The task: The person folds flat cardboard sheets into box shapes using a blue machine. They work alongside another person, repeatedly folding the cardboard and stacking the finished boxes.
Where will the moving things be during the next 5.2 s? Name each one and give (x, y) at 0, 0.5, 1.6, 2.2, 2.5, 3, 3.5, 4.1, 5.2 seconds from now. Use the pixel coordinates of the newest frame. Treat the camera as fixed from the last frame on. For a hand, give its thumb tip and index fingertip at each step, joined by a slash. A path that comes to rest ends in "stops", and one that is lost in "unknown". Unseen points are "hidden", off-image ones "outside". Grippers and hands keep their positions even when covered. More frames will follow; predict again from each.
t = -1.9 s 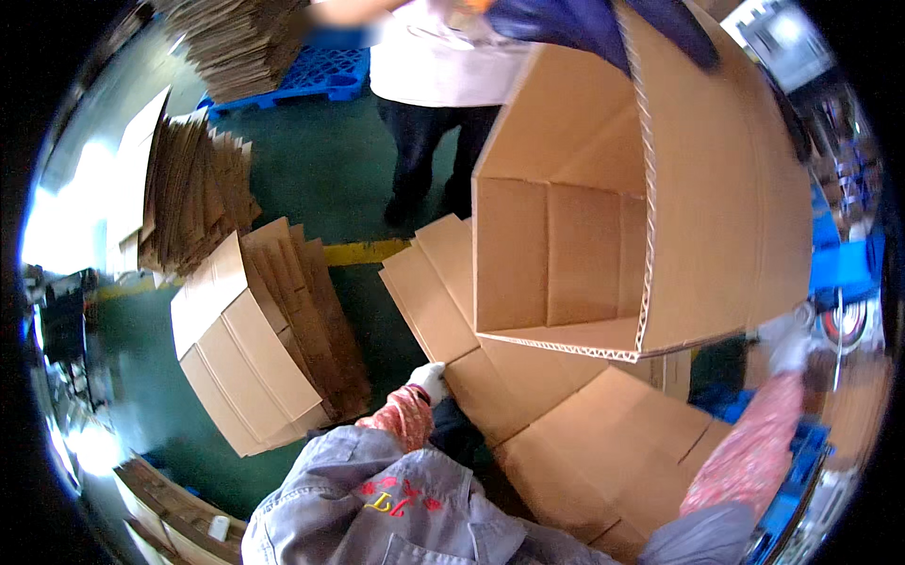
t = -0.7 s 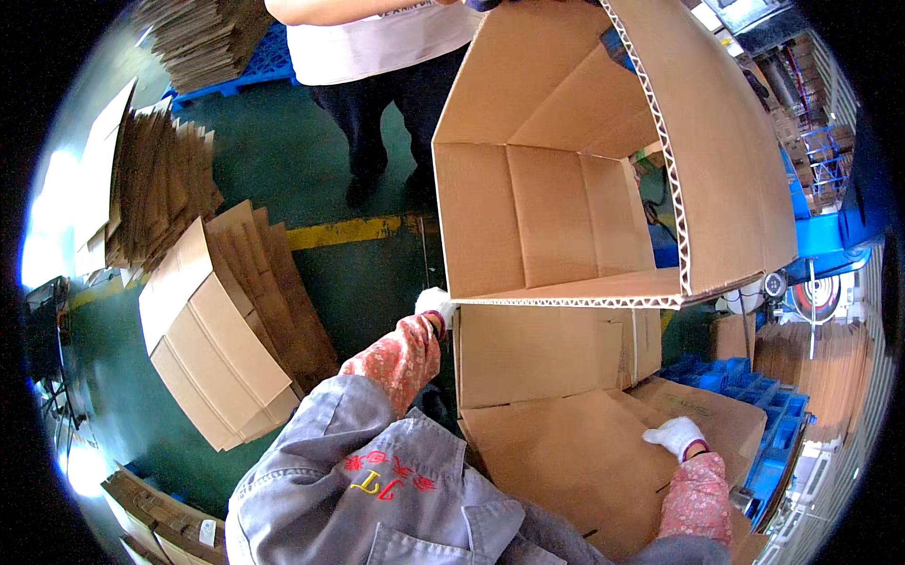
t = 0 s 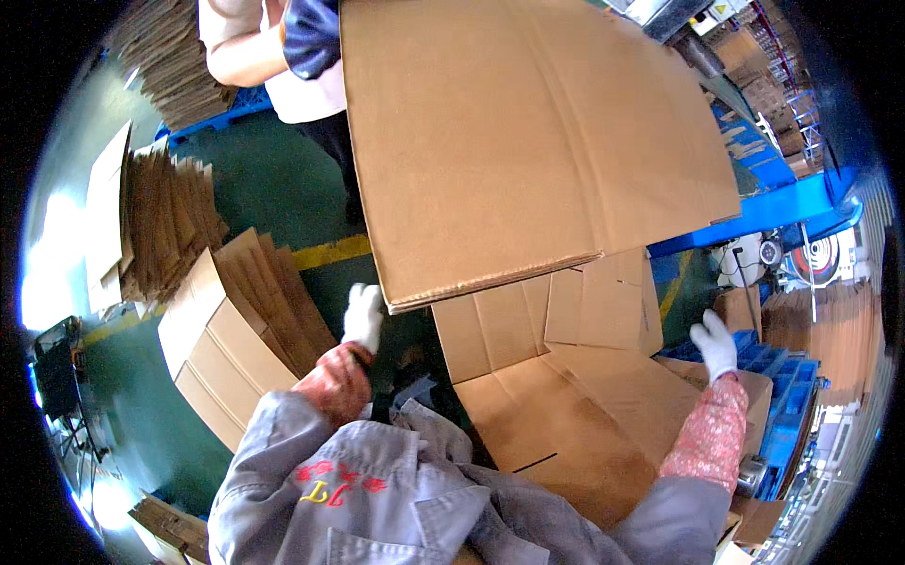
brown cardboard box: (523, 148) (389, 185) (216, 333) stops
creased brown cardboard box blank: (601, 346) (601, 346) (635, 336) (613, 307) (604, 254) (610, 185) (608, 159) (595, 129) (569, 152)
left hand: (399, 296)/(396, 288) (241, 410)/(245, 381) (587, 409)/(617, 352) (648, 420)/(665, 382) (581, 409)/(590, 362) (526, 220)/(541, 242) (543, 224)/(544, 245) (527, 99)/(536, 109) (591, 265)/(561, 220)
right hand: (699, 333)/(711, 318) (724, 208)/(647, 162) (703, 411)/(703, 417) (774, 446)/(838, 436) (797, 368)/(793, 332) (755, 179)/(747, 191) (748, 169)/(739, 179) (743, 119)/(739, 136) (788, 197)/(745, 178)

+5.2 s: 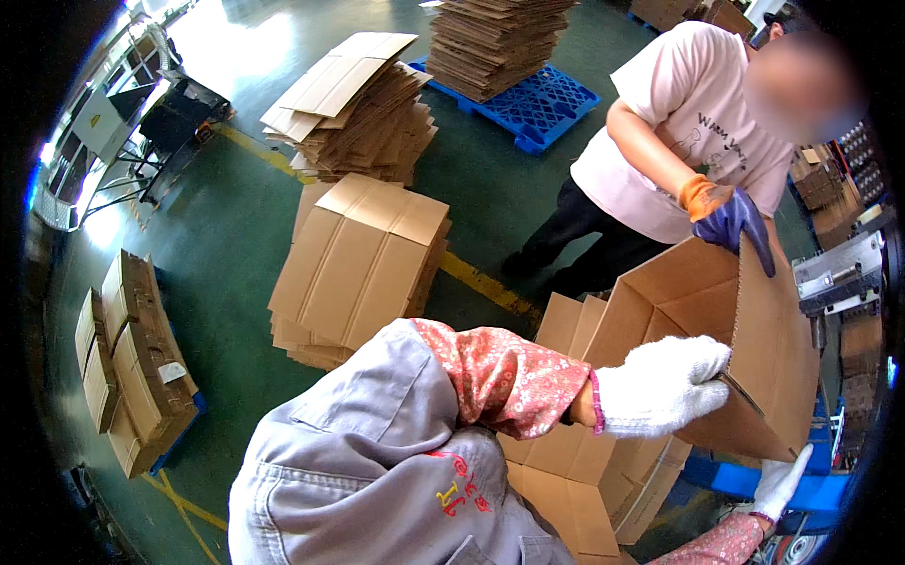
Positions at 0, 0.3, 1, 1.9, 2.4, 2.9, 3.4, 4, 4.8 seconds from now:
creased brown cardboard box blank: (714, 346) (736, 347) (742, 344) (412, 270) (405, 248) stops
creased brown cardboard box blank: hidden hidden hidden (591, 474) (614, 460) (708, 407) (713, 367) (731, 347) (726, 354)
left hand: (717, 395)/(711, 372) (717, 396)/(707, 366) (703, 394)/(708, 356) (363, 286)/(357, 254) (501, 548)/(559, 550) (698, 414)/(689, 412) (687, 437)/(686, 407) (727, 326)/(715, 332) (711, 366)/(705, 352)
right hand: (813, 454)/(795, 431) (773, 470)/(785, 469) (800, 457)/(791, 426) (626, 520)/(651, 500) outside (772, 491)/(780, 490) (775, 472)/(766, 468) (803, 428)/(794, 420) (790, 459)/(775, 436)

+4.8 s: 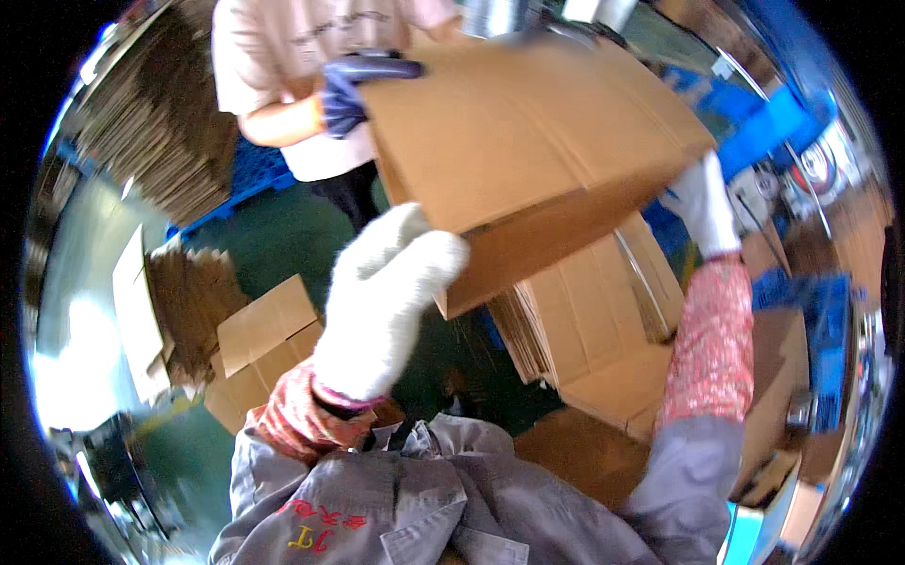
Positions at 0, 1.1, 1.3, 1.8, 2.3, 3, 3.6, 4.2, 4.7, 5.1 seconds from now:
creased brown cardboard box blank: (530, 162) (452, 159) (415, 189) (275, 385) (275, 404) (236, 360) stops
creased brown cardboard box blank: hidden hidden hidden hidden (578, 345) (649, 348) (535, 231) (468, 211) (549, 170) (539, 169)
creased brown cardboard box blank: hidden hidden hidden hidden hidden hidden (655, 382) (632, 386) stops
left hand: (456, 243)/(454, 225) (462, 326)/(420, 222) (438, 330)/(386, 238) (255, 425)/(226, 412) (357, 416)/(340, 398) (612, 469)/(644, 440) (509, 310)/(518, 291) (427, 305)/(425, 271) (413, 118)/(424, 108) (418, 98)/(403, 84)
right hand: (715, 157)/(679, 152) (696, 160)/(669, 151) (676, 170)/(647, 159) (364, 369)/(375, 352) (430, 373)/(441, 353) (767, 375)/(789, 358) (752, 371)/(768, 364) (729, 396)/(750, 411) (729, 404)/(746, 416) (727, 417)/(749, 422)

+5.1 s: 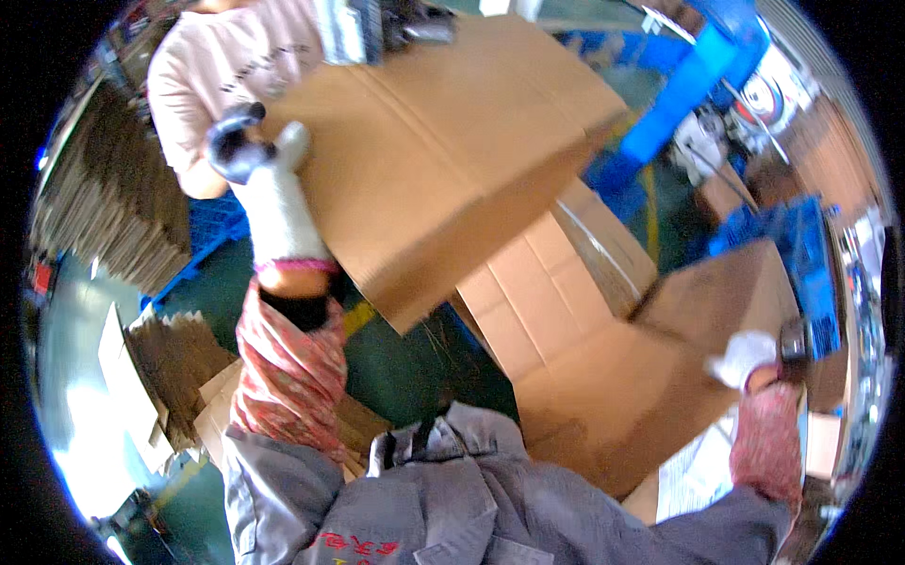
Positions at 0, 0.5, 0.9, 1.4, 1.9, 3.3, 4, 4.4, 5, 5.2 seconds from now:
creased brown cardboard box blank: (445, 162) (440, 167) (443, 180) (249, 411) stops
creased brown cardboard box blank: (594, 353) (596, 361) (657, 333) (660, 305) (671, 306) (631, 277) (637, 275) (623, 263) (607, 239) (607, 239)
left hand: (298, 132)/(285, 123) (284, 111)/(289, 103) (292, 117)/(294, 103) (568, 378)/(572, 333) (655, 416)/(665, 381) (598, 378)/(594, 349) (630, 324)/(622, 299) (682, 319)/(671, 296) (581, 357)/(569, 339) (536, 354)/(524, 333)
right hand: (712, 363)/(739, 362) (712, 360)/(727, 358) (782, 235)/(779, 234) (788, 214)/(797, 216) (782, 305)/(774, 302) (690, 290)/(706, 281) (709, 301)/(718, 285) (664, 410)/(691, 336) (634, 482)/(643, 473) (712, 286)/(713, 267)

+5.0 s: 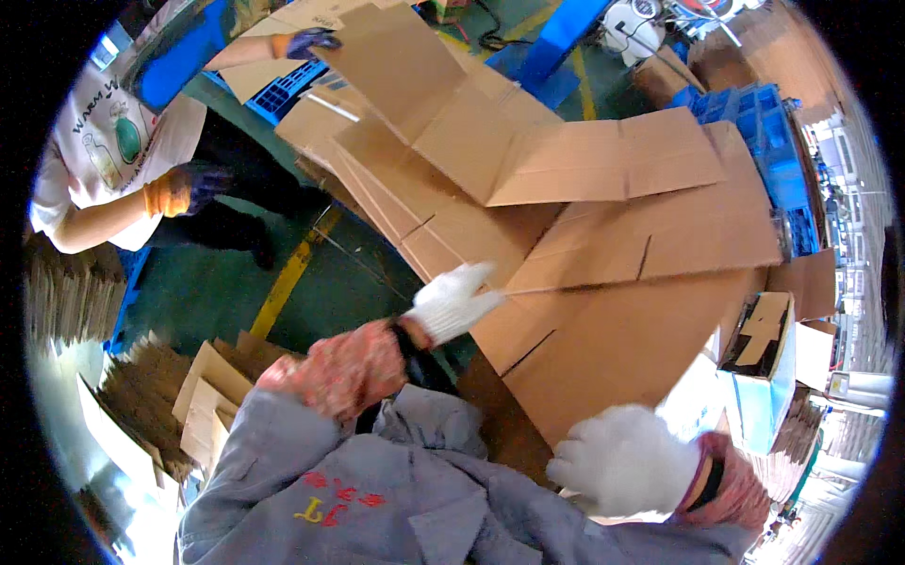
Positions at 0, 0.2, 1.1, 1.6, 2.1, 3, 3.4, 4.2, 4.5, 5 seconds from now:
creased brown cardboard box blank: (516, 141) (516, 141) (295, 171) (266, 206) (251, 106) (217, 112) (238, 124) (229, 95) (189, 184) (207, 457)
left hand: (505, 295)/(490, 271) (449, 300)/(433, 274) (373, 288)/(378, 264) (139, 313)/(148, 281) (128, 374)/(128, 299) (113, 347)/(113, 303) (124, 358)/(125, 285) (181, 370)/(139, 292) (170, 402)/(127, 358) (192, 509)/(170, 527)
right hand: (579, 469)/(590, 454) (667, 193)/(666, 168) (418, 204)/(425, 213) (452, 29)/(463, 20) outside outside outside (490, 0)/(464, 4) (441, 15)/(419, 22) (240, 431)/(249, 414)

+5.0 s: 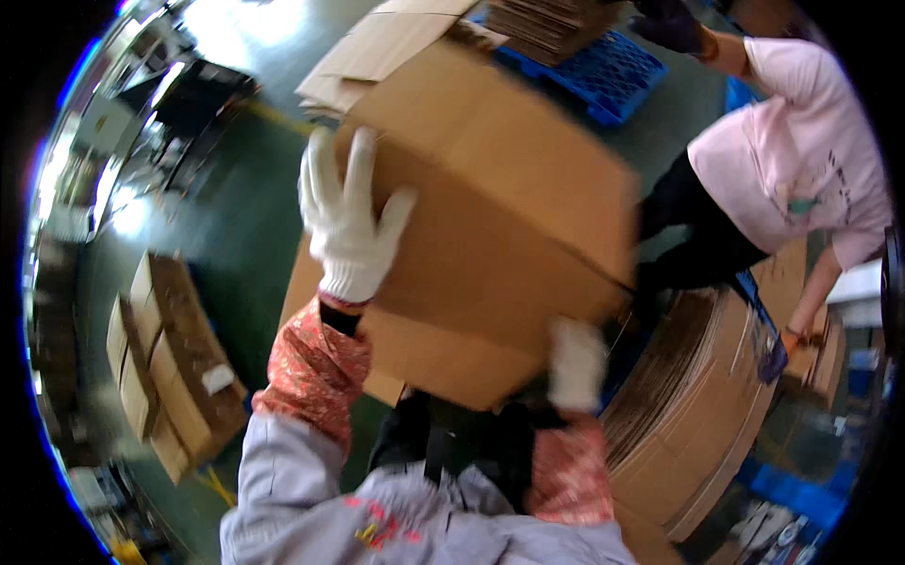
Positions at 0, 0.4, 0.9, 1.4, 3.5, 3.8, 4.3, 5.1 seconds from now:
creased brown cardboard box blank: (474, 233) (464, 261) (452, 218) stops
creased brown cardboard box blank: hidden (678, 486) (671, 523) (730, 498) (827, 407) (826, 407) (827, 398) (825, 370)
left hand: (425, 211)/(390, 147) (440, 315)/(428, 288) (670, 527)/(693, 507) outside (843, 454)/(839, 442) (829, 454)/(828, 440) (830, 473)/(824, 461) (827, 487)/(830, 433)
right hand: (550, 326)/(554, 325) (558, 427)/(562, 425) (628, 513)/(621, 518) (652, 504)/(643, 504) unknown

